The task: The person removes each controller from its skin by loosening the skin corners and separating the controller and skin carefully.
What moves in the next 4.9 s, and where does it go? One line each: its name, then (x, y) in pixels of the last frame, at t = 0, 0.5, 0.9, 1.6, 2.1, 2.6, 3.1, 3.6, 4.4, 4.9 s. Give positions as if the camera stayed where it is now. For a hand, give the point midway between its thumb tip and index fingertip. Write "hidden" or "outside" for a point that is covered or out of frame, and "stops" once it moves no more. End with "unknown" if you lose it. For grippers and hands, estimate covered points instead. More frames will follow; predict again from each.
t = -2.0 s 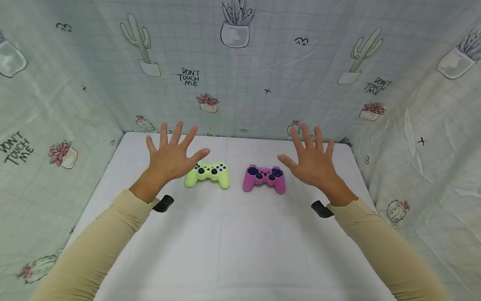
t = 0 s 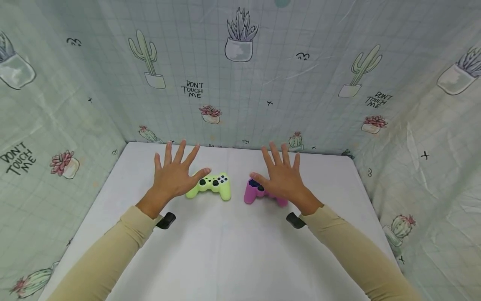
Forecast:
right hand: (256, 161) (247, 163) (239, 164) (229, 166) (222, 167) (220, 169) unknown

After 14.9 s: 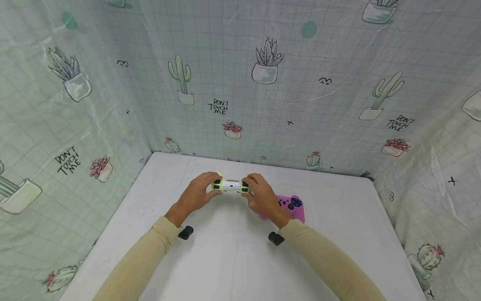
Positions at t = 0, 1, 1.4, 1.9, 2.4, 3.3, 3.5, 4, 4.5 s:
white game controller in a lime green skin: (232, 185) (231, 183) (230, 183) (228, 185) (228, 186) (224, 197) stops
left hand: (220, 187) (219, 187) (218, 188) (217, 190) (217, 192) (213, 203) stops
right hand: (240, 188) (240, 188) (238, 189) (234, 191) (233, 192) (229, 202) stops

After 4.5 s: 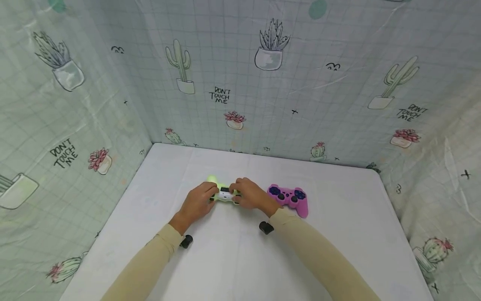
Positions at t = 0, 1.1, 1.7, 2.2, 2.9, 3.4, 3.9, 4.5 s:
right hand: (229, 197) (229, 197) (231, 197) (239, 198) (243, 197) (242, 194) (237, 194) (234, 197)

